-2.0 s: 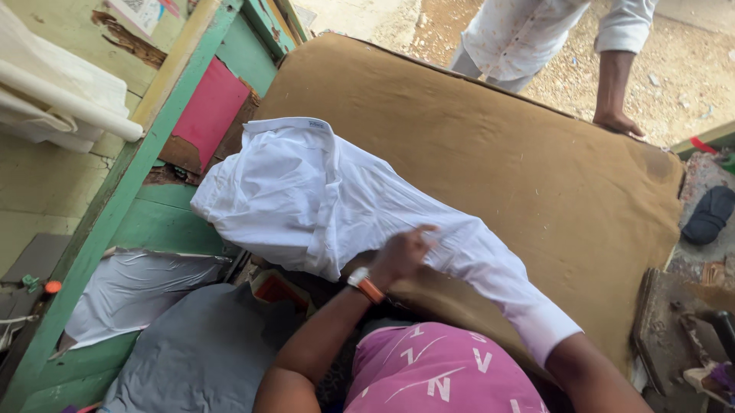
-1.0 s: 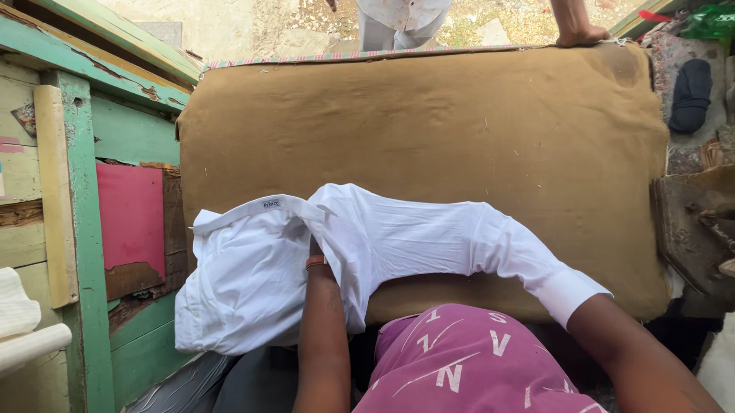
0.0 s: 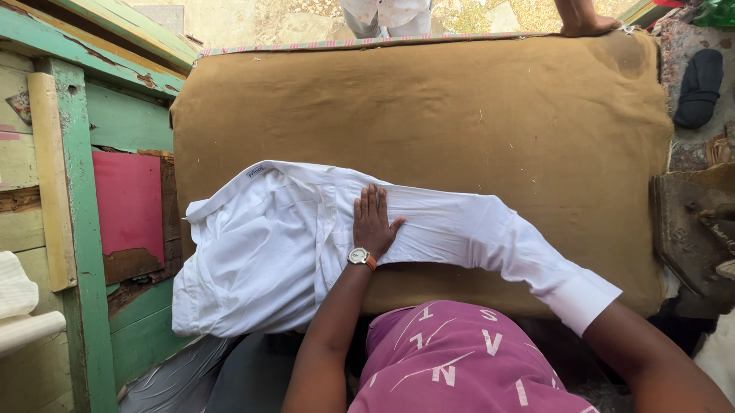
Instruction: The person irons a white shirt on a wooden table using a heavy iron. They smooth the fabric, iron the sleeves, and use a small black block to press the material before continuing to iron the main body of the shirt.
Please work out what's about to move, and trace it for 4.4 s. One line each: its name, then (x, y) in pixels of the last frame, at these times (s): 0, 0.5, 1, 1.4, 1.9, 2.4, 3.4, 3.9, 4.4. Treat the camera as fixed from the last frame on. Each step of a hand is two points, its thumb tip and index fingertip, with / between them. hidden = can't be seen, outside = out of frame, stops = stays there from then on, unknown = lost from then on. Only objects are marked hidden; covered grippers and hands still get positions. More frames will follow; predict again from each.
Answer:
white long-sleeved shirt: (319, 241) (321, 243) (326, 244) (323, 240) (322, 239) (322, 238) (327, 244) (330, 248) (351, 248)
left hand: (405, 219)/(380, 190) (456, 265)/(448, 226) (449, 238)/(439, 207) (376, 178)/(376, 176) (376, 173)/(369, 170) (414, 219)/(413, 198) (357, 186)/(354, 167) (391, 198)/(378, 174) (486, 233)/(479, 206)
right hand: (452, 240)/(442, 220) (465, 245)/(453, 223) (462, 243)/(448, 221) (469, 252)/(453, 231) (466, 239)/(454, 221) (471, 236)/(457, 212) (483, 252)/(474, 230) (481, 259)/(471, 233) (530, 283)/(512, 256)

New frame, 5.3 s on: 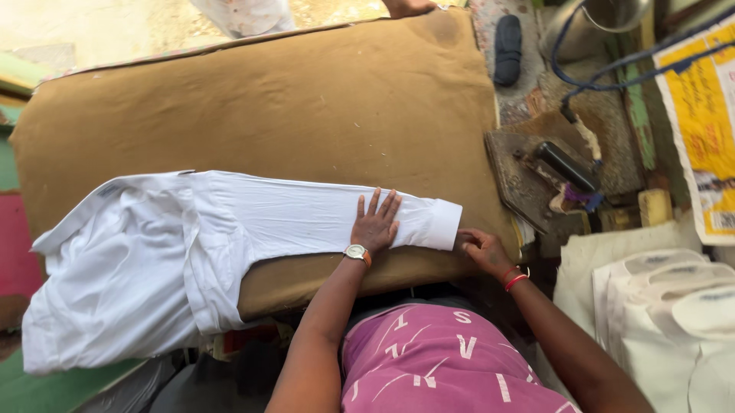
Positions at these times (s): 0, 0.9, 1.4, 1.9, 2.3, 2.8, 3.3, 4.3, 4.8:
white long-sleeved shirt: (189, 255) (192, 249) (186, 242) (191, 231) (214, 269) (193, 277) (168, 289) (161, 303) (184, 285)
small black block: (508, 49) (508, 49) (508, 49) (508, 49) (515, 36) (400, 130) (256, 162) (356, 206) (280, 243)
left hand: (396, 222)/(396, 196) (399, 220)/(391, 193) (401, 220)/(394, 190) (389, 217)/(380, 187) (410, 223)/(395, 195) (407, 211)/(390, 184) (402, 221)/(385, 194) (394, 218)/(378, 191) (362, 219)/(348, 202)
right hand: (461, 250)/(456, 235) (456, 209)/(459, 214) (404, 217)/(411, 201) (428, 230)/(447, 202) (487, 76)/(495, 58) (393, 132)/(380, 130) (226, 187)/(211, 194) (317, 233)/(308, 241) (263, 250)/(240, 250)

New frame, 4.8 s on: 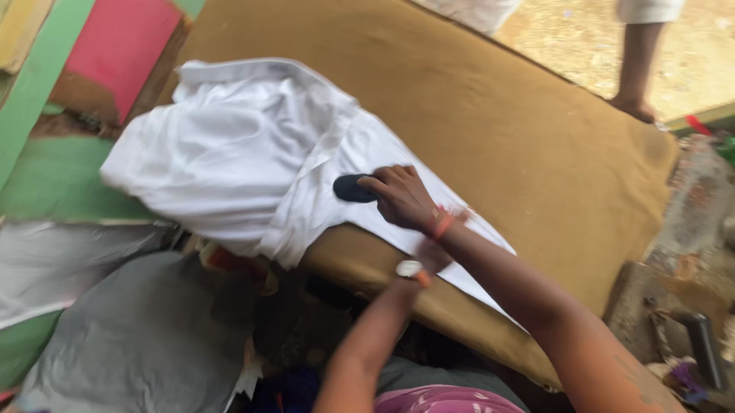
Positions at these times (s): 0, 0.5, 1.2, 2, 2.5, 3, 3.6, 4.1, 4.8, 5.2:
white long-sleeved shirt: (299, 166) (332, 176) (356, 173) (369, 172) (341, 175) (294, 177) (295, 170) (294, 163) (286, 168) (286, 168)
small black block: (365, 188) (553, 280) (554, 314) (672, 203) stops
heavy corded metal iron: (678, 344) (678, 344) (678, 344) (678, 344) (685, 330) (494, 272) (405, 199) (389, 162) (391, 154) (388, 167)
left hand: (462, 230)/(465, 207) (431, 202)/(433, 174) (476, 243)/(486, 218) (480, 243)/(490, 217) (485, 240)/(495, 213) (427, 227)/(436, 212) (359, 116)/(362, 114) (344, 108)/(345, 113) (370, 270)/(374, 234) (355, 250)/(362, 225)
right hand: (383, 192)/(367, 177) (535, 283)/(544, 256) (554, 329)/(539, 318) (686, 230)/(697, 220) (674, 318)/(689, 320) (491, 277)/(502, 258) (396, 197)/(414, 186) (380, 166)/(393, 157) (369, 145)/(397, 138) (372, 150)/(395, 136)

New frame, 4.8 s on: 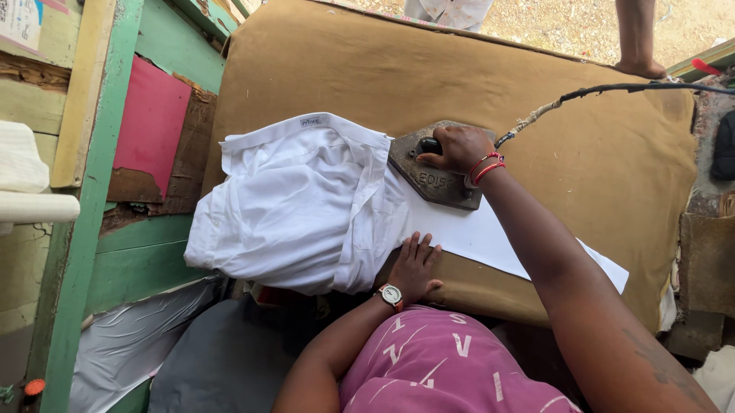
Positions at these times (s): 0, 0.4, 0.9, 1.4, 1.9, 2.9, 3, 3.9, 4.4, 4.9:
white long-sleeved shirt: (342, 206) (342, 206) (342, 206) (342, 206) (342, 206) (365, 192) (366, 192) (350, 193) (343, 188) (343, 188)
heavy corded metal iron: (442, 163) (441, 176) (445, 183) (436, 194) (461, 221) (515, 233) (522, 241) (574, 224) (574, 246) (611, 258)
left hand: (442, 278)/(437, 241) (421, 261)/(421, 236) (421, 248)/(423, 241) (409, 290)/(413, 292) (421, 229)/(440, 220) (502, 242)/(491, 229) (510, 251)/(499, 236) (576, 234)/(557, 217) (565, 253)/(562, 242) (554, 300)/(584, 289)
right hand: (418, 160)/(442, 145) (422, 164)/(439, 143) (428, 168)/(440, 149) (424, 179)/(436, 147) (511, 298)/(509, 289) (580, 260)/(578, 270) (580, 259)/(580, 272) (562, 275)/(553, 279) (576, 302)/(568, 305) (621, 256)/(634, 240)

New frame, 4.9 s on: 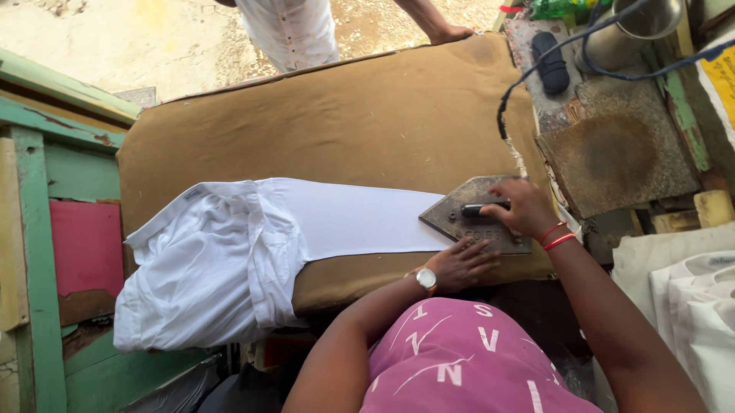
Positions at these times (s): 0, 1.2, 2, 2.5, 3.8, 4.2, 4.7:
heavy corded metal iron: (482, 216) (364, 221) (337, 207) (338, 205) (328, 213) (348, 237) (516, 222)
left hand: (474, 273)/(490, 252) (364, 312)/(359, 302) (386, 279)/(383, 274) (393, 296)/(386, 294) (369, 363)/(366, 368) (365, 338)/(365, 351) (333, 258)/(343, 261)
right hand: (487, 210)/(494, 193) (364, 223)/(377, 208) (343, 208)/(354, 190) (341, 204)/(352, 188) (343, 196)/(351, 181) (368, 208)/(360, 182) (523, 192)/(515, 169)

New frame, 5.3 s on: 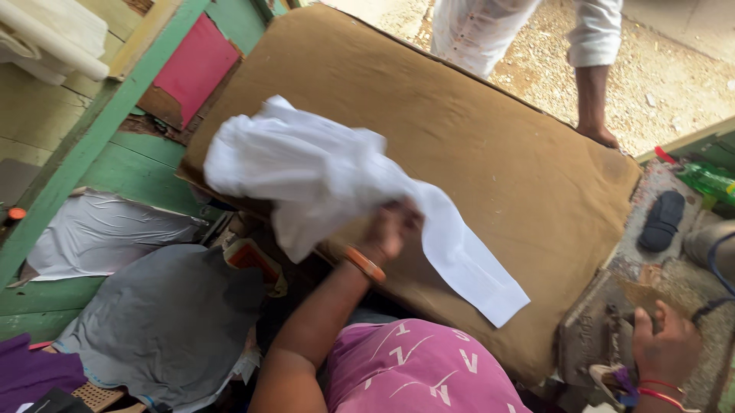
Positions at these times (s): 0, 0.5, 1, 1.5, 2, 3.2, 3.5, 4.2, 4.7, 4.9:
white long-sleeved shirt: (339, 178) (387, 232) (373, 214) (363, 166) (349, 176) (408, 109) (301, 111) (323, 130) (320, 140) (323, 136)
heavy corded metal iron: (614, 338) (594, 298) (594, 298) (594, 298) (594, 298) (594, 298) (594, 298) hidden hidden hidden
left hand: (408, 206)/(412, 214) (358, 303)/(347, 308) (347, 204)/(344, 204) (347, 52)/(349, 45) (384, 72)/(395, 49) (207, 165)/(198, 164) (151, 177)/(142, 180) (380, 229)/(378, 228) (385, 244)/(381, 242) (386, 246)/(378, 248)
right hand: (637, 307)/(654, 303) (447, 190)/(449, 188) (436, 157)/(438, 159) (420, 103)/(400, 91) (402, 108)/(403, 84) outside (301, 61)/(292, 33) (489, 146)/(488, 149) (377, 53)/(370, 60) outside

